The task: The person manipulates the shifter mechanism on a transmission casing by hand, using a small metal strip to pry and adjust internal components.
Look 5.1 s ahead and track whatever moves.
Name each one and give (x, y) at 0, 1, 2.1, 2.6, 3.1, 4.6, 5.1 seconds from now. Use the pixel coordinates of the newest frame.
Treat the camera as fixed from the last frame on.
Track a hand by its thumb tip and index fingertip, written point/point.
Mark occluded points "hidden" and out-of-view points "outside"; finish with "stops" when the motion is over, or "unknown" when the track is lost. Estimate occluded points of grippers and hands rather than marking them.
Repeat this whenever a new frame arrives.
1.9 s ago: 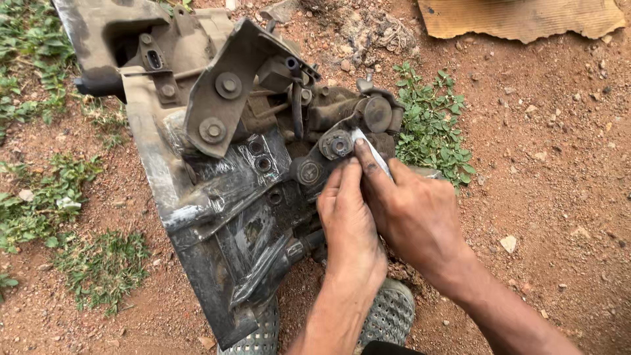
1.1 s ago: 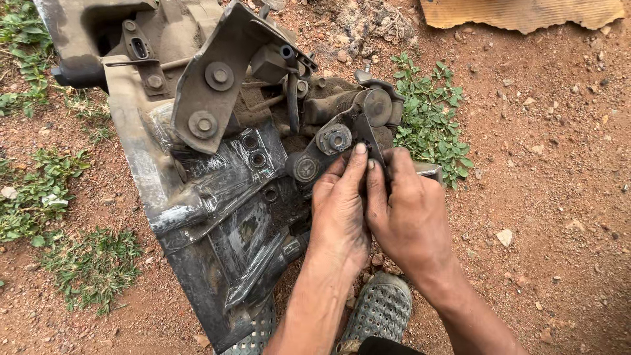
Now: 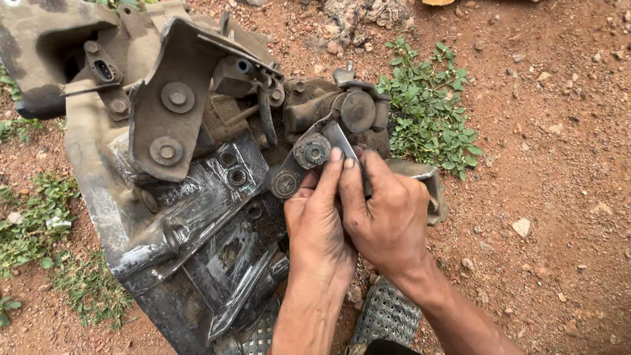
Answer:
small flat metal strip: (345, 151) (343, 146) (331, 129) (329, 123) (342, 159) (330, 120) (414, 90)
left hand: (334, 160)/(339, 152) (337, 154)/(352, 167) (329, 147)/(357, 147) (322, 139)/(350, 148) (336, 171)/(355, 164) (340, 143)/(355, 134) (350, 159)/(354, 142)
right hand: (348, 163)/(353, 170) (365, 158)/(344, 165) (356, 147)/(335, 165) (353, 140)/(328, 149) (350, 177)/(340, 174) (348, 157)/(349, 136) (392, 94)/(390, 91)

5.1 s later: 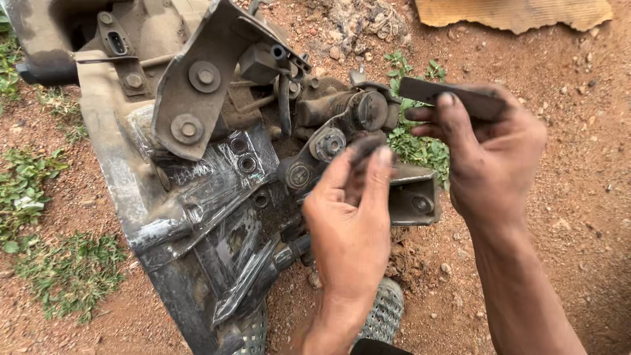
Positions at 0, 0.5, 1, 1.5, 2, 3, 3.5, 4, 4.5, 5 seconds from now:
small flat metal strip: (452, 99) (415, 90) (415, 93) (409, 92) (433, 75) (416, 105) (419, 110) (413, 130) (419, 116) (420, 116)
left hand: (387, 158)/(386, 142) (356, 151)/(329, 120) (353, 149)/(329, 119) (356, 147)/(328, 113) (357, 150)/(338, 115) (354, 149)/(335, 114) (360, 151)/(337, 114) (355, 153)/(335, 117) (339, 158)/(334, 115) (331, 163)/(333, 115)
right hand: (431, 101)/(427, 98) (393, 100)/(401, 94) (398, 98)/(409, 96) (385, 97)/(416, 74) (407, 93)/(450, 61) (399, 115)/(427, 89) (398, 124)/(426, 105) (398, 130)/(429, 105) (400, 118)/(445, 86) (394, 126)/(428, 98)

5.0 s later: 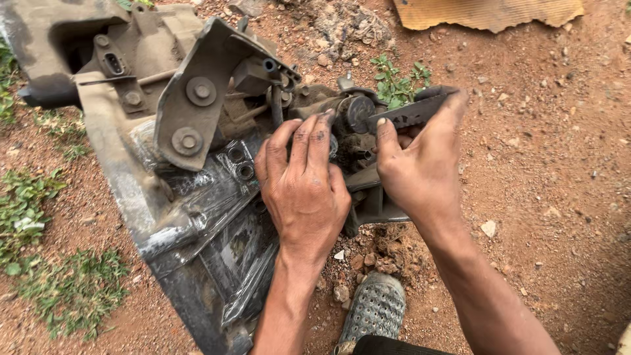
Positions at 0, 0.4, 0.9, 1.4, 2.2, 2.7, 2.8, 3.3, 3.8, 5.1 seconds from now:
small flat metal strip: (406, 114) (396, 113) (403, 124) (415, 79) (411, 100) (410, 115) (410, 109) (406, 115) (414, 119) (346, 120)
right hand: (381, 125)/(412, 97) (377, 122)/(409, 83) (385, 134)/(412, 104) (386, 97)/(423, 62) (394, 109)/(431, 75) (389, 124)/(436, 79) (389, 121)/(428, 85) (382, 128)/(447, 77) (388, 123)/(424, 96) (372, 121)/(364, 99)

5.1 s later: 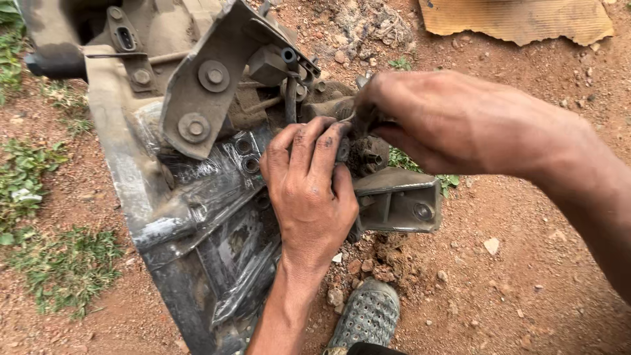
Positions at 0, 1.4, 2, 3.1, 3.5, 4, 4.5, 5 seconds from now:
small flat metal strip: (361, 123) (441, 102) (427, 114) (428, 173) (407, 160) (418, 172) (405, 178) (390, 179)
grimy metal transmission casing: (219, 160) (222, 168) (219, 169) (223, 167) (220, 152) (212, 135) (213, 142) (210, 145)
left hand: (334, 163)/(337, 126) (336, 169)/(341, 131) (334, 171)/(337, 131) (287, 182)/(341, 144) (281, 176)/(329, 133) (295, 174)/(326, 119) (299, 170)/(326, 123) (302, 169)/(323, 127)
right hand: (388, 128)/(382, 104) (429, 119)/(475, 77) (415, 119)/(456, 78) (435, 182)/(421, 170) (434, 175)/(421, 164) (432, 172)/(422, 162) (421, 182)/(413, 180) (407, 186)/(397, 178)

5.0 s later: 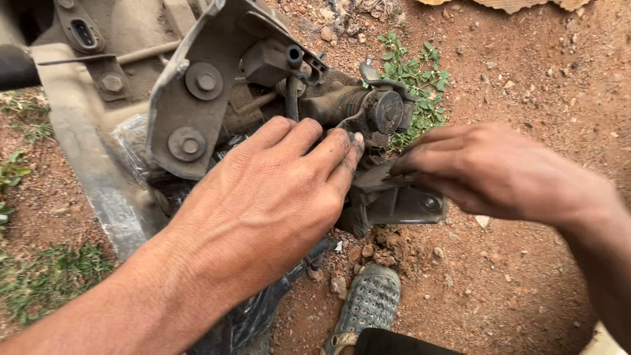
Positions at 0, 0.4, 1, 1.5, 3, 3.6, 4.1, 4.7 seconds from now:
small flat metal strip: (399, 177) hidden hidden hidden (433, 137) (439, 135) (460, 172) (426, 165)
grimy metal transmission casing: (212, 173) (204, 172) (203, 173) (204, 170) (205, 171) (205, 169) (195, 167) (183, 152)
left hand: (319, 189)/(338, 140) (318, 187)/(331, 145) (311, 187)/(326, 146) (310, 193)/(330, 148) (310, 191)/(338, 147) (302, 206)/(337, 145) (294, 208)/(333, 142) (294, 221)/(313, 145)
right hand: (418, 184)/(405, 174) (386, 182)/(390, 174) (389, 192)/(383, 173) (410, 182)/(396, 168) (438, 141)/(445, 162) (450, 133)/(436, 134) (459, 185)/(456, 155) (441, 175)/(439, 161)

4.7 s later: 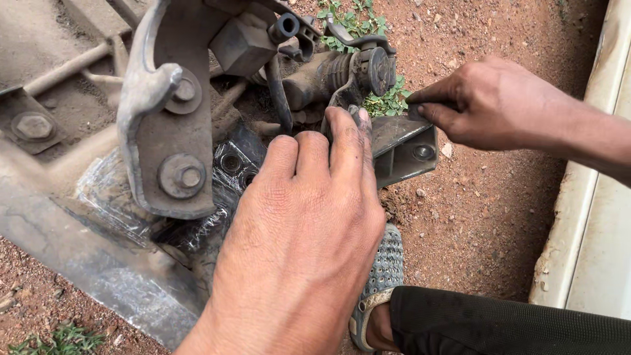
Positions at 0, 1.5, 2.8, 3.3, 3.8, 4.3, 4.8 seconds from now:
small flat metal strip: (415, 111) (392, 124) hidden hidden hidden hidden hidden
grimy metal transmission casing: (187, 182) (177, 186) (175, 189) (179, 225) (189, 231) (198, 212) (188, 213)
left hand: (342, 212)/(336, 125) (345, 213)/(339, 128) (332, 211)/(339, 121) (325, 188)/(337, 128) (337, 192)/(334, 158) (343, 192)/(341, 166) (333, 201)/(329, 175)
right hand: (435, 116)/(424, 104) (402, 137)/(394, 120) (394, 182)/(384, 176) (386, 177)/(405, 167) (388, 188)/(403, 180) (391, 183)/(402, 165) (395, 185)/(388, 161)

